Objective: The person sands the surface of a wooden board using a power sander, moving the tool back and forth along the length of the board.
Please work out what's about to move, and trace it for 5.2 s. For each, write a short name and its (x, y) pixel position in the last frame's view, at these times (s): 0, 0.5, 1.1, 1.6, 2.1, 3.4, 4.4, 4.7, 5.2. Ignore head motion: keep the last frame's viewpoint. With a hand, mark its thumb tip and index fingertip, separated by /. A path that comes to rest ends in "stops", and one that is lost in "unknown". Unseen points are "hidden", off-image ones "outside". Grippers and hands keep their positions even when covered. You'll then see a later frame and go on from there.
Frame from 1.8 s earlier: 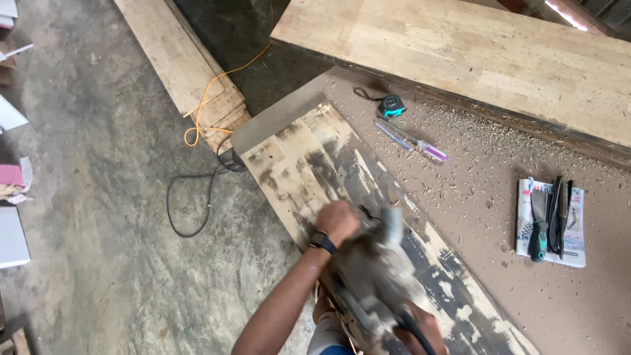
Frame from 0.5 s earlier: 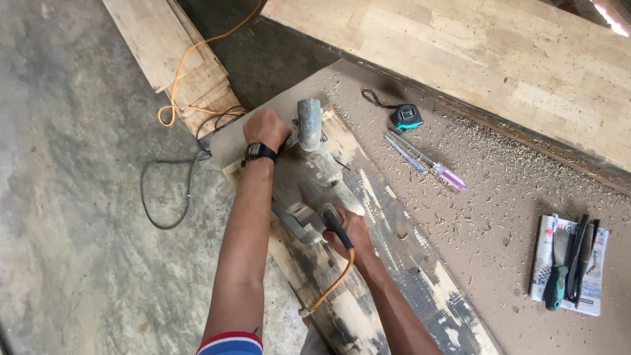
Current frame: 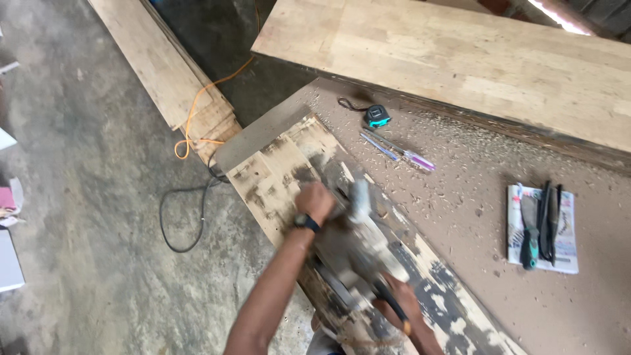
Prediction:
gray corded belt sander: (353, 251) (402, 319) (318, 197) (292, 170) (348, 250) (292, 182) (363, 275) (367, 279) (307, 190)
left hand: (321, 197)/(322, 202) (365, 253)/(372, 261) (291, 149)/(292, 153) (266, 125)/(265, 131) (314, 193)/(319, 199) (268, 137)/(263, 140) (332, 214)/(336, 222) (341, 213)/(342, 225) (288, 144)/(281, 145)
right hand: (380, 302)/(374, 274) outside (332, 244)/(336, 233) (309, 216)/(311, 205) (372, 297)/(366, 280) (309, 228)/(311, 216) (385, 331)/(383, 297) (387, 335)/(386, 300) (321, 239)/(323, 223)

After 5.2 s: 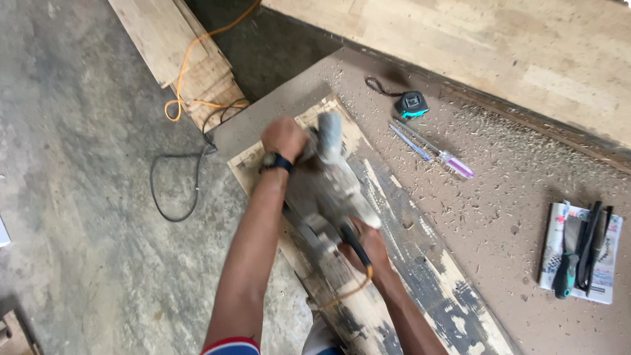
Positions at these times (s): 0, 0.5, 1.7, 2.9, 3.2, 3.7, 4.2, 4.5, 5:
gray corded belt sander: (324, 192) (301, 158) (335, 262) (321, 169) (349, 154) (358, 151) (317, 173) (297, 185) (272, 197)
left hand: (305, 135)/(296, 134) (271, 102)/(270, 106) (311, 185)/(308, 200) (297, 107)/(297, 114) (328, 91)/(327, 98) (344, 90)/(339, 95) (294, 104)/(293, 117) (274, 119)/(270, 126) (243, 136)/(243, 140)
right hand: (338, 250)/(340, 230) (321, 213)/(323, 200) (352, 302)/(351, 304) (336, 222)/(338, 210) (356, 211)/(361, 199) (363, 210)/(371, 203) (332, 226)/(336, 215) (313, 235)/(315, 221) (300, 236)/(291, 223)

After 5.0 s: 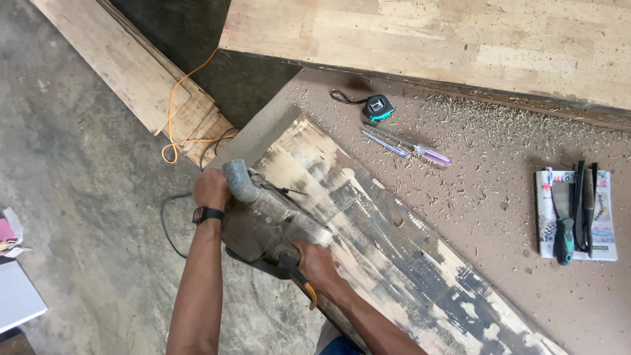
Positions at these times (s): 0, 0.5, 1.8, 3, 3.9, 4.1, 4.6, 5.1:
gray corded belt sander: (263, 227) (276, 210) (315, 181) (312, 280) (267, 243) (248, 215) (255, 180) (289, 143)
left hand: (225, 176)/(227, 180) (234, 159)/(236, 166) (281, 119)/(282, 129) (274, 224)/(271, 231) (238, 187)/(232, 196) (213, 174)/(209, 174) (212, 132)/(216, 136) (257, 95)/(258, 99)
right hand: (295, 259)/(286, 248) (304, 244)/(293, 234) (338, 231)/(338, 218) (345, 311)/(343, 305) (294, 278)/(297, 269) (271, 250)/(278, 247) (286, 221)/(288, 212) (311, 192)/(315, 184)

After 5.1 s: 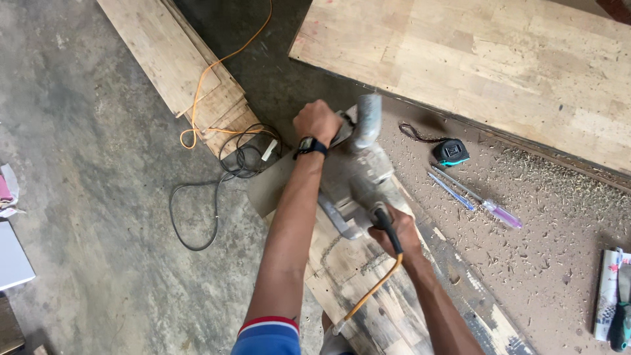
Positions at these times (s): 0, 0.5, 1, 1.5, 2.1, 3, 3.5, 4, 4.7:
gray corded belt sander: (356, 177) (388, 167) (367, 175) (333, 193) (298, 219) (315, 196) (348, 181) (382, 166) (353, 185)
left hand: (331, 120)/(328, 122) (369, 100)/(366, 108) (347, 112)/(340, 117) (307, 134)/(301, 140) (266, 157)/(263, 167) (284, 139)/(282, 144) (318, 114)/(315, 120) (363, 102)/(355, 105) (325, 122)/(323, 128)
right hand: (372, 234)/(376, 225) (400, 219)/(409, 215) (382, 231)/(386, 223) (348, 244)/(351, 233) (324, 265)/(323, 253) (331, 253)/(333, 236) (365, 235)/(367, 220) (395, 220)/(401, 212) (369, 236)/(373, 227)

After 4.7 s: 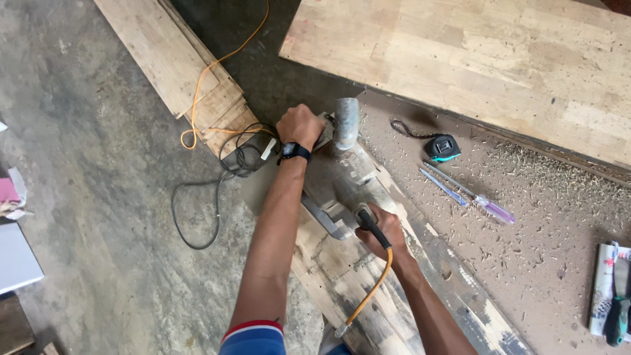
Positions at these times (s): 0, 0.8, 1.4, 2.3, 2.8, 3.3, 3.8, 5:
gray corded belt sander: (342, 181) (293, 218) (286, 221) (361, 177) (379, 227) (416, 341) (353, 278) (324, 273)
left hand: (313, 119)/(311, 125) (258, 165)/(257, 175) (252, 166)/(251, 171) (334, 110)/(336, 119) (350, 157)/(352, 164) (393, 263)/(393, 273) (337, 210)/(321, 189) (307, 208)/(294, 214)
right hand: (359, 232)/(363, 223) (317, 266)/(318, 249) (313, 270)/(312, 251) (372, 229)/(378, 218) (389, 282)/(396, 272) outside (370, 332)/(366, 312) (356, 303)/(345, 286)

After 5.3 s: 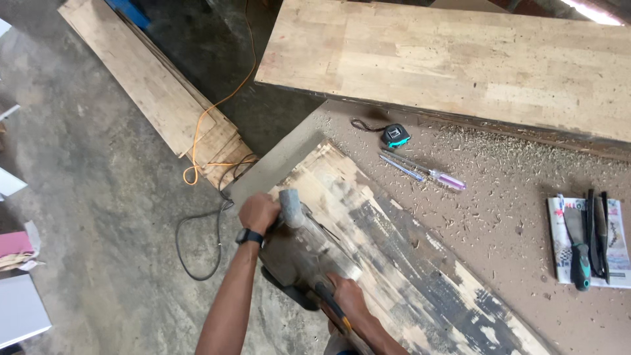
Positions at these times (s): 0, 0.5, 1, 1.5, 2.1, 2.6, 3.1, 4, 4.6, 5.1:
gray corded belt sander: (302, 256) (280, 188) (283, 198) (293, 248) (289, 182) (323, 157) (343, 168) (318, 264) (292, 242) (337, 296)
left hand: (280, 201)/(269, 213) (252, 145)/(251, 149) (256, 158)/(253, 158) (264, 197)/(261, 206) (264, 140)/(260, 142) (300, 113)/(297, 116) (322, 121)/(320, 124) (297, 209)/(288, 216) (259, 192)/(262, 199) (311, 238)/(302, 241)
right hand: (315, 297)/(323, 282) (302, 227)/(301, 212) (304, 231)/(302, 224) (312, 281)/(312, 267) (309, 229)/(310, 210) (341, 205)/(345, 195) (353, 213)/(360, 206) (338, 304)/(339, 295) (314, 277)/(310, 267) (362, 343)/(365, 320)

